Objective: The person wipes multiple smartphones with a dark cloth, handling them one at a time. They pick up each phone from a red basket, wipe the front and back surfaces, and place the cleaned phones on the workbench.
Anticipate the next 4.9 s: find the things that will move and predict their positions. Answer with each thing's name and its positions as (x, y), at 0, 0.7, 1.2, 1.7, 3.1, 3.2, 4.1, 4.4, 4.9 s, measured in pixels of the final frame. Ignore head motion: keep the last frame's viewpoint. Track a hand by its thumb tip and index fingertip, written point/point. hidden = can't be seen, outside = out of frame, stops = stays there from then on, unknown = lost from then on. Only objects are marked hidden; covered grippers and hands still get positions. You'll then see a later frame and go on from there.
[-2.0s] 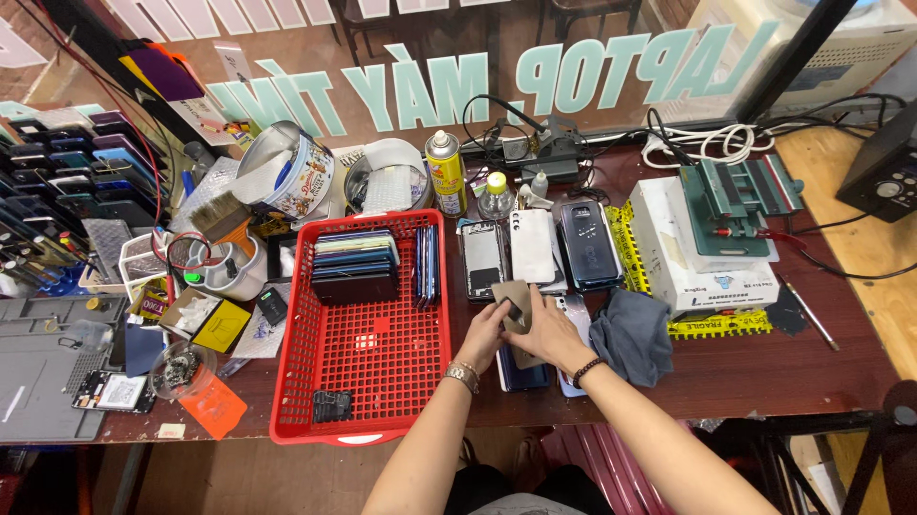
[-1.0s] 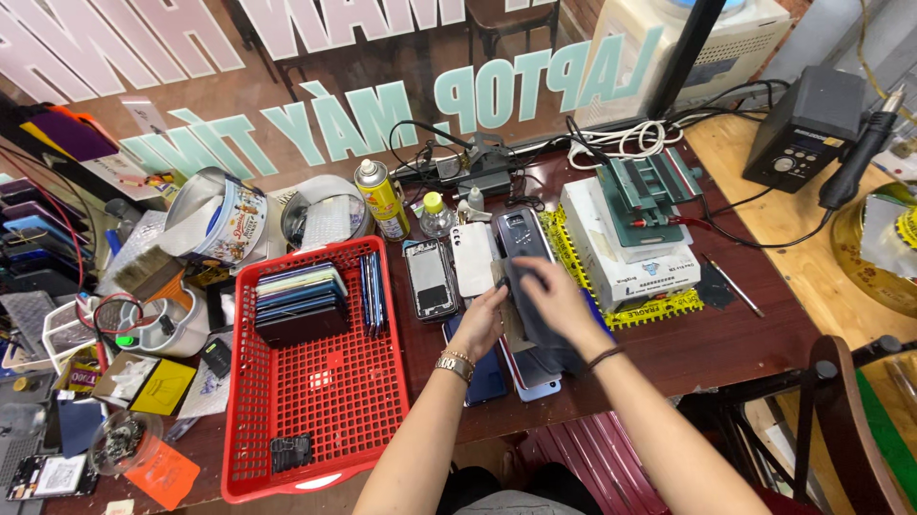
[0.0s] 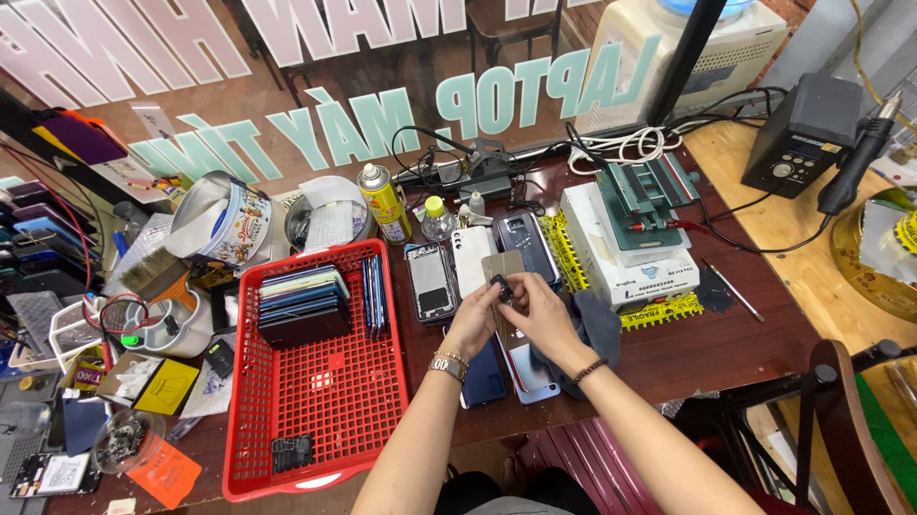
gold phone back cover: (509, 295) (508, 299) (501, 297) (500, 299) (375, 301) (374, 295) (363, 297) stops
left hand: (495, 285)/(511, 283) (489, 289)/(508, 277) (497, 288)/(502, 276) (499, 291)/(503, 279) (403, 321)/(405, 313) (413, 329)/(416, 320) (437, 300)/(440, 295) (487, 327)/(486, 334) (474, 340)/(455, 339)
right hand: (506, 306)/(513, 287) (510, 294)/(515, 281) (506, 298)/(519, 274) (511, 300)/(510, 284) (418, 314)/(422, 291) (418, 315)/(419, 292) (478, 281)/(483, 276) (509, 309)/(509, 314) (486, 346)/(494, 318)

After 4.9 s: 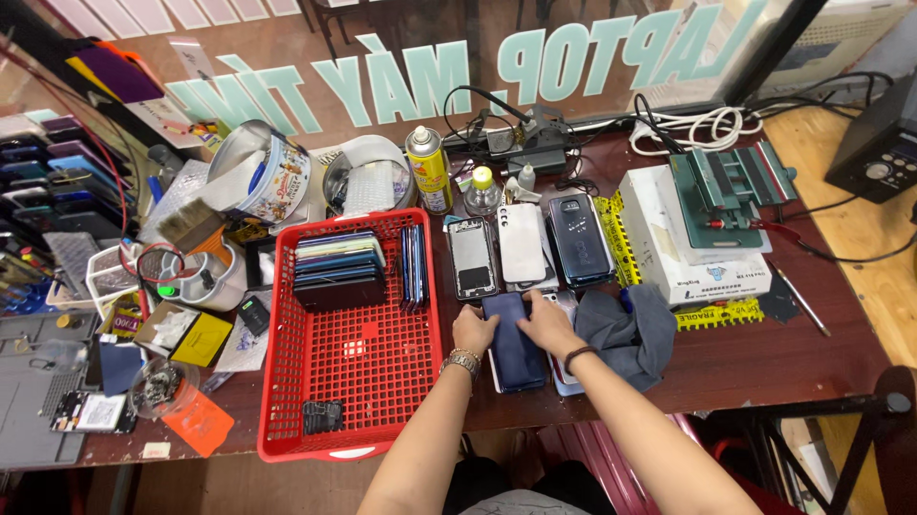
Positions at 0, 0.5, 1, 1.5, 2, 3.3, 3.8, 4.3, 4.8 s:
dark grey cloth: (628, 335) (628, 335) (604, 345) (562, 296) (586, 310) (624, 325) stops
navy blue phone back cover: (513, 340) (542, 328) (543, 274) (539, 239) (556, 246) (500, 253) (429, 322) (433, 330) (467, 347)
left hand: (500, 313)/(480, 310) (531, 324)/(532, 305) (529, 286)/(535, 258) (518, 249)/(551, 254) (535, 245)/(543, 231) (484, 253)/(481, 236) (422, 309)/(420, 301) (421, 319)/(421, 315) (465, 331)/(458, 324)
right hand: (514, 321)/(524, 293) (547, 302)/(540, 284) (591, 328)/(594, 308) (540, 302)/(540, 277) (584, 263)/(594, 246) (522, 259)/(521, 249) (439, 301)/(444, 287) (436, 310)/(440, 293) (464, 331)/(465, 300)

